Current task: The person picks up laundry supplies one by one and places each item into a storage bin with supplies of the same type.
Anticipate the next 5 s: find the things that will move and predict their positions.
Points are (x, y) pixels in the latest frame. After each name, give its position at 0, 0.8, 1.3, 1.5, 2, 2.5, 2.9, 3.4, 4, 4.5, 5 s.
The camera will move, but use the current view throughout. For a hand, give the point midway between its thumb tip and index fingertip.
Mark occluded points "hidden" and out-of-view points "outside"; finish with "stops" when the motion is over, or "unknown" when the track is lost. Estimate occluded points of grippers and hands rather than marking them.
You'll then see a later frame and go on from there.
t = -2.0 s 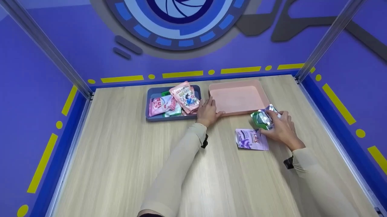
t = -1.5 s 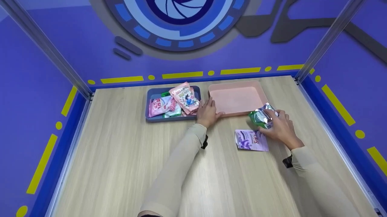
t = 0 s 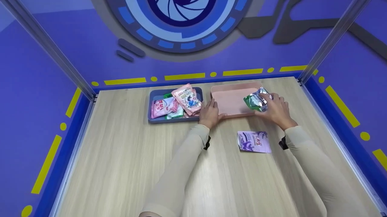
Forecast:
green and silver laundry pouch: (257, 100) (251, 95) (249, 93) (248, 92) (247, 92) (245, 92) (244, 93) (245, 94) (245, 96) stops
right hand: (259, 105) (252, 100) (250, 98) (250, 98) (249, 97) (247, 97) (246, 98) (247, 99) (246, 100) stops

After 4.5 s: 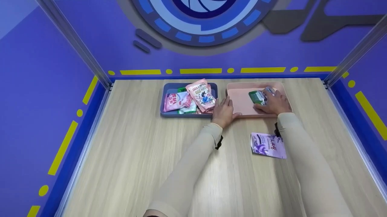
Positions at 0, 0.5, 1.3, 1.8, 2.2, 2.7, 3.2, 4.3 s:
right hand: (261, 101) (261, 101) (260, 103) (262, 107) (261, 113) (259, 122) (258, 132) (259, 146)

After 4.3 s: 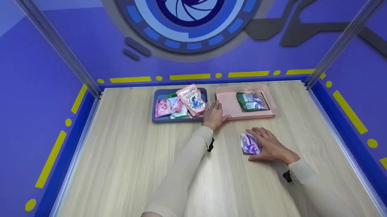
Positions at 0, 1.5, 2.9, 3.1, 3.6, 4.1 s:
purple laundry pouch: (255, 144) (255, 144) (256, 144) (256, 143) (257, 139) (259, 132)
right hand: (249, 146) (252, 146) (253, 146) (253, 145) (255, 141) (257, 134)

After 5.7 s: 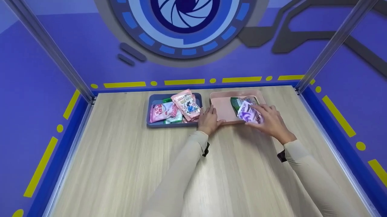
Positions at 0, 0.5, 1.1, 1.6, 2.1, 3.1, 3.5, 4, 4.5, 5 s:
purple laundry pouch: (251, 113) (248, 109) (242, 105) (238, 102) (235, 100) (229, 102) (228, 104) (228, 107) stops
right hand: (250, 117) (248, 113) (242, 109) (239, 106) (236, 104) (230, 106) (228, 106) (229, 110) (229, 110) (231, 107)

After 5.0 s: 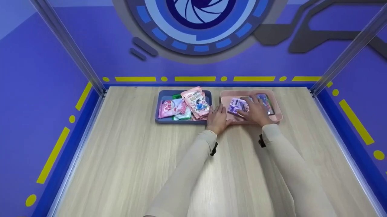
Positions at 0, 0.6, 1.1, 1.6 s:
right hand: (242, 107) (247, 114) (250, 126) (254, 133)

